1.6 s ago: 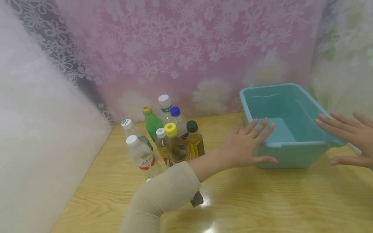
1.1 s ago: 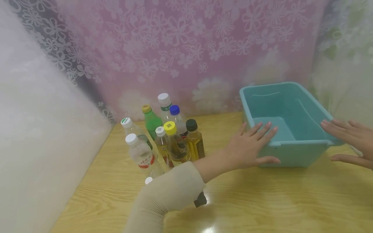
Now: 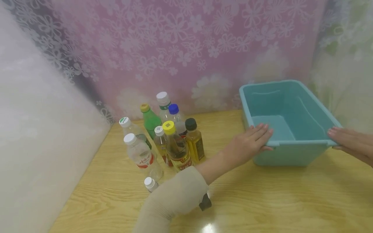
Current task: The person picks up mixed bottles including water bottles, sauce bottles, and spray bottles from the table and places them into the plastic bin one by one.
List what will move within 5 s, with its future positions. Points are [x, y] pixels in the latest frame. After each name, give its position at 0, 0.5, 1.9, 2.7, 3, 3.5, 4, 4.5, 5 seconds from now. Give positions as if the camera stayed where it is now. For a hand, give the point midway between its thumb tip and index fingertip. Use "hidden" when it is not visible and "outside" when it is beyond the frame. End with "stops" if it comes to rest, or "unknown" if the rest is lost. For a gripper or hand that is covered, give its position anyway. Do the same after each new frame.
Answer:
teal plastic bin: [287, 124] [284, 125] [274, 130] [266, 136] [263, 138] [259, 140] [254, 145] [251, 148] [249, 152]
left hand: [276, 139] [271, 142] [259, 150] [251, 161] [247, 163] [242, 169] [237, 177] [234, 184] [231, 190]
right hand: [340, 141] [337, 150] [330, 165] [321, 167] [318, 168] [310, 172] [307, 180] [305, 185] [304, 192]

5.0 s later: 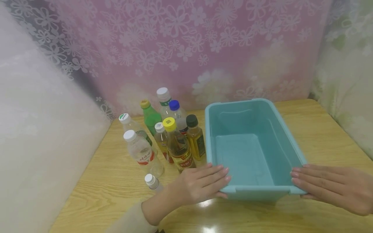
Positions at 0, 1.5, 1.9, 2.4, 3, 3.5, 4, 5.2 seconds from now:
small white-capped bottle: [155, 185] [155, 185] [155, 185] [157, 186] [158, 184] [167, 180] [176, 176] [194, 159]
left hand: [233, 188] [169, 169] [162, 171] [160, 176] [160, 177] [170, 174] [180, 170] [199, 154]

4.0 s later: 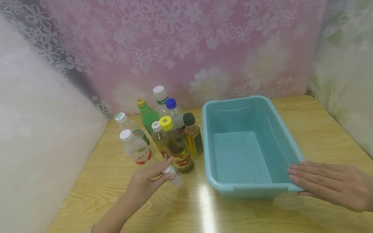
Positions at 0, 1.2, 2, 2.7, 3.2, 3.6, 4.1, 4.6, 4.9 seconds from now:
small white-capped bottle: [173, 176] [190, 160] [205, 146] [229, 136] [236, 128] [242, 110] [248, 95] [249, 98] [254, 106]
left hand: [178, 169] [196, 153] [220, 137] [244, 127] [254, 120] [260, 100] [260, 82] [261, 83] [264, 91]

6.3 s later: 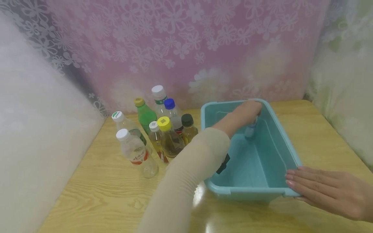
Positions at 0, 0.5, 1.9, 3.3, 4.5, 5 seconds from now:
left hand: [257, 114] [255, 120] [272, 109] [233, 100] [176, 110] [173, 118]
right hand: [298, 193] [296, 191] [299, 192] [300, 190] [304, 191] [305, 191]

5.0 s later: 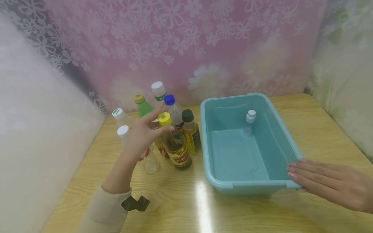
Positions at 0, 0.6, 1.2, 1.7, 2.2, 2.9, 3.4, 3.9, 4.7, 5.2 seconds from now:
yellow-capped vinegar bottle: [175, 142] [175, 142] [177, 144] [178, 146] [172, 146] [172, 138] [173, 126] [180, 110] [228, 86] [237, 95]
left hand: [173, 114] [173, 117] [176, 124] [176, 126] [172, 124] [166, 110] [170, 90] [170, 67] [245, 34] [255, 55]

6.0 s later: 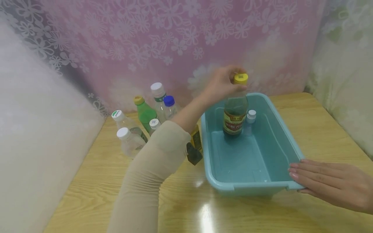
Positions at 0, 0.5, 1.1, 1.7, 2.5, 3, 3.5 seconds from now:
left hand: [249, 81] [248, 86] [247, 85] [229, 72] [202, 96] [199, 107] [199, 116]

